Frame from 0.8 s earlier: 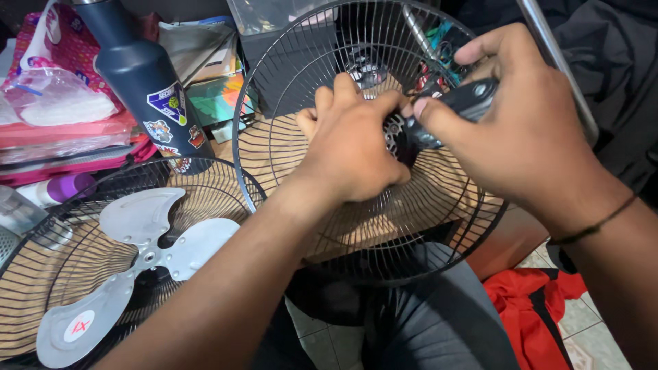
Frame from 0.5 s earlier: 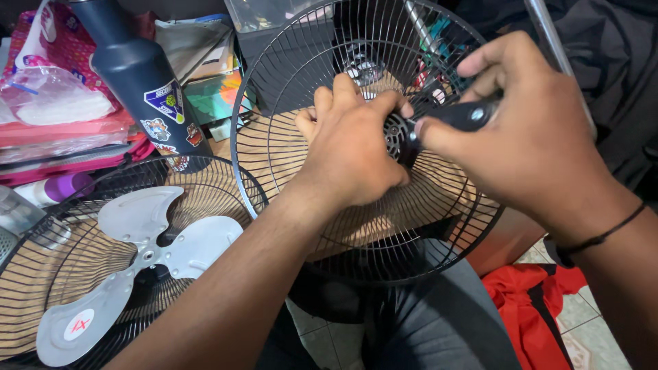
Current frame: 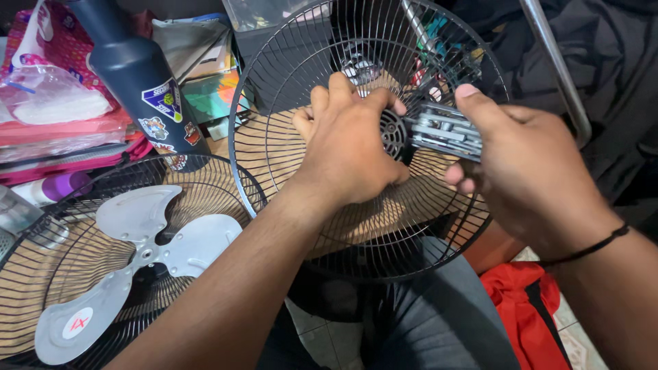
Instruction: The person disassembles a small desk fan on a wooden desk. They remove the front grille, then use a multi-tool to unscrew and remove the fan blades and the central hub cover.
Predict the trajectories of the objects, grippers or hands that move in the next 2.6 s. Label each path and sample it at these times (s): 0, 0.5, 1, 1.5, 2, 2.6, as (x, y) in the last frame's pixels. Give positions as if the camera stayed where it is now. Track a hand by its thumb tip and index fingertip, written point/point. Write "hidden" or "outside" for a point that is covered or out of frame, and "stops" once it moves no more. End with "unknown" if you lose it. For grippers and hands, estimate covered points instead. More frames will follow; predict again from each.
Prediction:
black and silver folding multi-tool: (450, 132) (439, 141) (463, 92) (452, 100) (490, 131) (452, 159)
right hand: (467, 91)/(451, 126) (455, 96)/(434, 129) (432, 125)/(452, 43) (417, 135)/(449, 73) (520, 87)/(487, 112) (454, 135)/(437, 150)

